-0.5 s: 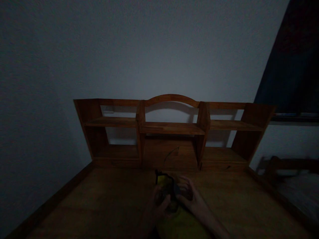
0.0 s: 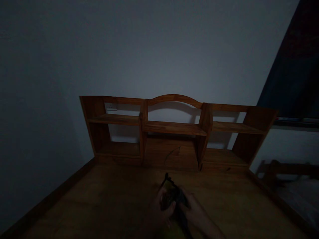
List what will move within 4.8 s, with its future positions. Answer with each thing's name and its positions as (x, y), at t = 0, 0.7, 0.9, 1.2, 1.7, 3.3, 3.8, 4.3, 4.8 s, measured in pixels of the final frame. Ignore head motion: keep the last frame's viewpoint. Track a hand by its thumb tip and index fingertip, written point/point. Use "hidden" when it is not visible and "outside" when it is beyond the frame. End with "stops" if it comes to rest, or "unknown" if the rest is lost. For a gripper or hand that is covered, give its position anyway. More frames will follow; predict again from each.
yellow cloth with dark trim: (177, 212) (164, 209) (163, 208) (168, 208) (168, 207) (171, 211) (169, 214) (171, 213) (171, 216)
small clear glass cup: (170, 199) (166, 195) (166, 197) (167, 200) (167, 195) hidden (168, 200) (169, 204) (170, 207)
left hand: (177, 203)/(171, 196) (168, 191)/(168, 197) unknown
right hand: (178, 202)/(173, 187) (175, 198)/(172, 186) (176, 198)/(173, 186) (177, 198)/(173, 189) (177, 192)/(173, 187) (178, 197)/(174, 186) (178, 197)/(175, 185) (180, 192)/(177, 182) (179, 191)/(176, 184)

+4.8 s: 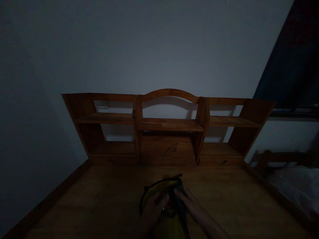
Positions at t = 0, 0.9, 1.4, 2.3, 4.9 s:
left hand: (167, 194)/(168, 200) (168, 194)/(169, 200) (171, 201)/(170, 205) (169, 195)/(168, 205) (169, 195)/(169, 204)
right hand: (177, 189)/(174, 181) (175, 199)/(173, 183) (177, 201)/(172, 187) (179, 201)/(171, 185) (179, 196)/(172, 185)

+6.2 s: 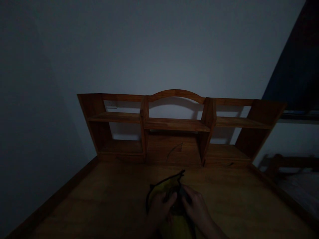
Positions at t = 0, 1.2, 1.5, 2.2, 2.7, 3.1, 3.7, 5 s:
yellow cloth with dark trim: (174, 211) (175, 221) (175, 221) (176, 221) (176, 228) (176, 229) (176, 227) (177, 224)
right hand: (185, 198)/(178, 185) (185, 197)/(183, 182) (185, 196)/(182, 194) (185, 194)/(184, 198) (187, 200)/(181, 196) (187, 200)/(181, 195) (187, 200)/(183, 196) (184, 201)/(180, 191)

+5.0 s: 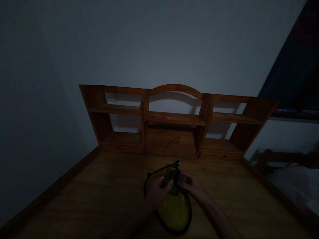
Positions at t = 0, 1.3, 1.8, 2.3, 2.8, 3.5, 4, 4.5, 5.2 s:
left hand: (171, 181)/(169, 186) (173, 184)/(170, 188) (174, 186)/(170, 192) (173, 184)/(167, 193) (172, 183)/(165, 193) (173, 187)/(169, 192) (175, 189)/(171, 191) (174, 188)/(169, 193) (169, 180)/(167, 191)

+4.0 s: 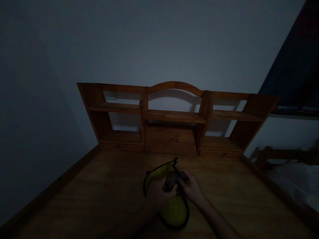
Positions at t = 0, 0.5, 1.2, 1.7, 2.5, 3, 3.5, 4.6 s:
left hand: (174, 186)/(171, 188) (174, 185)/(169, 190) (169, 178)/(167, 188) unknown

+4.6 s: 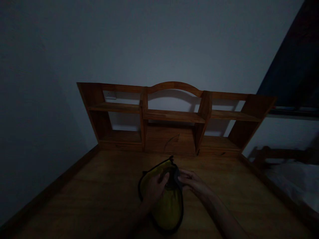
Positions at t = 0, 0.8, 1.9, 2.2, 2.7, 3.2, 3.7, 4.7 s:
left hand: (168, 173)/(168, 183) (168, 174)/(168, 181) (165, 173)/(167, 178) (168, 176)/(169, 177) (175, 181)/(172, 180) (177, 185)/(173, 176) (176, 184)/(174, 180) (174, 184)/(172, 187)

